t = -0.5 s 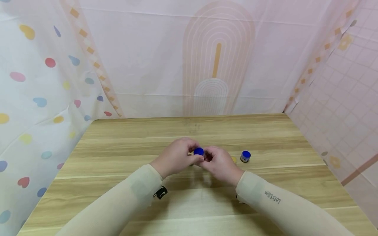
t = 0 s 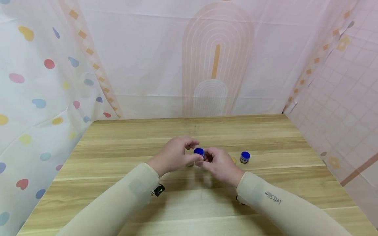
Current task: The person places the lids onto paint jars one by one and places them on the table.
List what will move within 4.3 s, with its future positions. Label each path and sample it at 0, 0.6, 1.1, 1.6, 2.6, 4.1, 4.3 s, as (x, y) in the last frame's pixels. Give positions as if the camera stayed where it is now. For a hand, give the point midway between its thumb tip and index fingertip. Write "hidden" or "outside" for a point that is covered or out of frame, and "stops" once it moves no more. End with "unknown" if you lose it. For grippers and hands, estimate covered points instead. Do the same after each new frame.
blue paint jar: (199, 156) (198, 159) (198, 157) (199, 159) (199, 159) (202, 158) (208, 154)
blue jar lid: (198, 151) (197, 155) (197, 152) (198, 155) (198, 155) (201, 154) (208, 150)
right hand: (188, 161) (186, 163) (185, 159) (186, 163) (186, 163) (189, 160) (195, 156)

